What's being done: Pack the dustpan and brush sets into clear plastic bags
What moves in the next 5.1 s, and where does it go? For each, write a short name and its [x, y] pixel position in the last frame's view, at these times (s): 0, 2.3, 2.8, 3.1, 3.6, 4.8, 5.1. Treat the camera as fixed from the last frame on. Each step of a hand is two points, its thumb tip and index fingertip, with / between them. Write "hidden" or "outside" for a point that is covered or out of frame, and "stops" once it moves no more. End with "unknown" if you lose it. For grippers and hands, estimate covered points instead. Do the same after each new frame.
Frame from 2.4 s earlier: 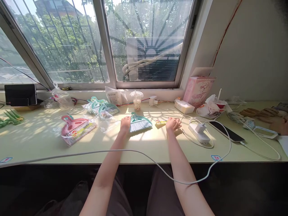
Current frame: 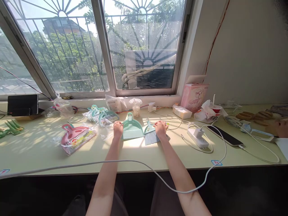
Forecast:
teal dustpan: [132, 129] [133, 125] [138, 122] [138, 122] [141, 122] [143, 128] [143, 128]
teal hand brush: [151, 134] [134, 127] [138, 122] [138, 122] [141, 122] [143, 128] [144, 129]
colorful label card: [166, 126] [155, 125] [143, 125] [143, 124] [143, 126] [147, 129] [148, 129]
clear plastic bag: [106, 133] [106, 133] [106, 133] [106, 133] [106, 133] [115, 131] [117, 125]
left hand: [122, 124]/[123, 125] [128, 124]/[127, 122] [138, 124]/[138, 120] [140, 126]/[139, 120] [140, 129]/[139, 121] [128, 130]/[127, 130] [124, 126]/[125, 126]
right hand: [154, 125]/[154, 126] [157, 123]/[153, 121] [136, 129]/[139, 123] [138, 126]/[137, 124] [146, 124]/[146, 121] [148, 127]/[150, 125] [149, 128]/[150, 126]

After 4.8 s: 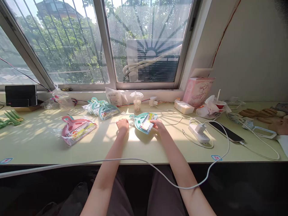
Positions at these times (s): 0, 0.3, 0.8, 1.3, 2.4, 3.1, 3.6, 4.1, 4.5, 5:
teal dustpan: [144, 122] [144, 122] [143, 121] [148, 118] [144, 116] [147, 113] stops
teal hand brush: [144, 122] [145, 123] [143, 121] [148, 119] [144, 116] [147, 113] stops
colorful label card: [148, 123] [149, 124] [147, 122] [152, 120] [147, 119] [149, 118] [148, 120] [148, 120] [147, 117] [149, 116]
clear plastic bag: [115, 124] [118, 119] [124, 112] [118, 109] [137, 111] [147, 112] [147, 114] stops
left hand: [128, 124]/[128, 124] [124, 119]/[126, 119] [131, 118]/[133, 118] [124, 116]/[126, 115] [138, 116]/[135, 111] [148, 123]/[145, 118] [145, 121]/[143, 116] [145, 121]/[145, 115] [144, 119]/[142, 114] [147, 122]/[144, 118]

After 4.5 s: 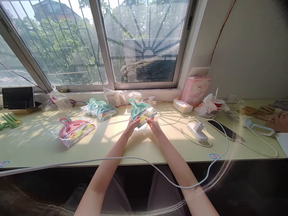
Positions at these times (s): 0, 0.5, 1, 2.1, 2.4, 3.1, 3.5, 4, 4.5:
teal dustpan: [142, 112] [144, 112] [133, 113] [139, 117] [139, 118] [140, 114] [137, 114] [70, 130] [75, 132]
teal hand brush: [143, 113] [144, 113] [133, 113] [139, 117] [139, 119] [140, 115] [137, 115] [71, 131] [75, 133]
colorful label card: [145, 117] [147, 116] [136, 116] [141, 122] [140, 124] [141, 120] [138, 121] [74, 136] [78, 137]
clear plastic bag: [143, 114] [145, 115] [135, 116] [140, 119] [139, 121] [140, 117] [137, 117] [71, 133] [74, 134]
left hand: [142, 119]/[140, 114] [145, 122]/[142, 118] [132, 121]/[132, 114] [136, 127]/[135, 117] [137, 127]/[136, 118] [135, 117]/[133, 117] [130, 120]/[128, 118] [65, 139]/[61, 137] [69, 138]/[58, 134]
right hand: [145, 118]/[147, 115] [147, 117]/[149, 115] [151, 115]/[148, 113] [148, 117]/[149, 113] [148, 120]/[148, 119] [148, 118]/[149, 116] [147, 118]/[146, 116] [146, 117]/[143, 118] [144, 120]/[142, 120]

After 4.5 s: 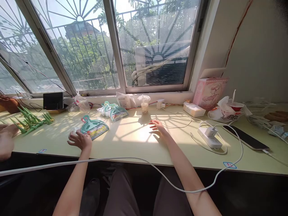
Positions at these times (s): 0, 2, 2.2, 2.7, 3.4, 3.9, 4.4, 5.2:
teal dustpan: [117, 112] [129, 116] [144, 115] [143, 114] [141, 113] [132, 110] [145, 113] [145, 117]
teal hand brush: [118, 112] [129, 117] [144, 116] [143, 115] [142, 114] [134, 111] [146, 115] [146, 119]
colorful label card: [119, 115] [130, 120] [143, 121] [144, 123] [147, 123] [158, 117] [169, 123] [169, 123]
clear plastic bag: [118, 113] [130, 118] [144, 117] [143, 117] [141, 115] [133, 111] [144, 114] [142, 118]
left hand: [88, 134]/[80, 130] [125, 112]/[123, 112] [135, 118]/[135, 115] [139, 114]/[139, 115] [134, 114]/[135, 112] [126, 112]/[128, 112] [139, 114]/[139, 114] [132, 113]/[136, 114]
right hand: [152, 122]/[150, 122] [149, 123]/[148, 122] [151, 120]/[149, 118] [149, 124]/[146, 124] [151, 123]/[153, 122] [163, 117]/[163, 117] [154, 116]/[155, 121] [150, 120]/[153, 121]

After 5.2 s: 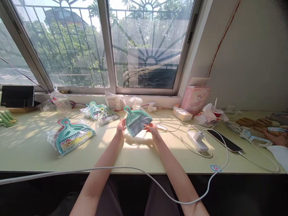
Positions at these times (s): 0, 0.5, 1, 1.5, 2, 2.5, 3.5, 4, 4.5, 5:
teal dustpan: [137, 121] [143, 117] [139, 120] [129, 117] [130, 118] [132, 119] [138, 124] [141, 127] [132, 134] [133, 135]
teal hand brush: [138, 123] [143, 120] [139, 123] [130, 120] [131, 120] [133, 122] [138, 126] [148, 127] [155, 138] [154, 138]
colorful label card: [162, 127] [162, 127] [162, 127] [153, 126] [153, 127] [162, 128] [173, 130] stops
clear plastic bag: [134, 122] [121, 120] [108, 118] stops
right hand: [143, 125]/[145, 125] [149, 122]/[152, 123] [145, 122]/[146, 125] [154, 128]/[153, 129] [156, 128]/[154, 128] [162, 130]/[162, 127] [146, 121]/[145, 119] [147, 120]/[149, 122] [154, 130]/[155, 131] [157, 130]/[155, 130]

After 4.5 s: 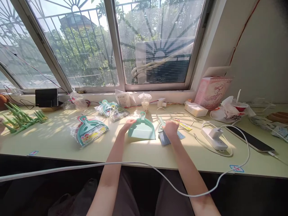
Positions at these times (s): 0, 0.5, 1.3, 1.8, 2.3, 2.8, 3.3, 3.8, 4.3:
teal dustpan: [142, 129] [143, 130] [144, 130] [141, 115] [154, 125] [154, 127] [152, 123] [148, 118] [147, 120]
teal hand brush: [166, 134] [164, 133] [162, 127] [164, 119] [156, 126] [154, 128] [153, 126] [148, 121] [147, 123]
colorful label card: [185, 126] [185, 126] [185, 126] [185, 126] [185, 126] [185, 126] [185, 126] [172, 123] [156, 121]
left hand: [138, 119]/[137, 121] [134, 119]/[134, 121] [135, 125]/[134, 124] [134, 116]/[134, 111] [154, 121]/[153, 118] [151, 119]/[151, 119] [150, 121]/[148, 120] [144, 117]/[143, 117] [145, 118]/[144, 119]
right hand: [164, 126]/[165, 126] [168, 125]/[165, 125] [168, 120]/[166, 119] [171, 111]/[170, 111] [161, 116]/[162, 115] [158, 119]/[157, 118] [170, 115]/[169, 115] [170, 123]/[170, 123] [155, 122]/[150, 121]

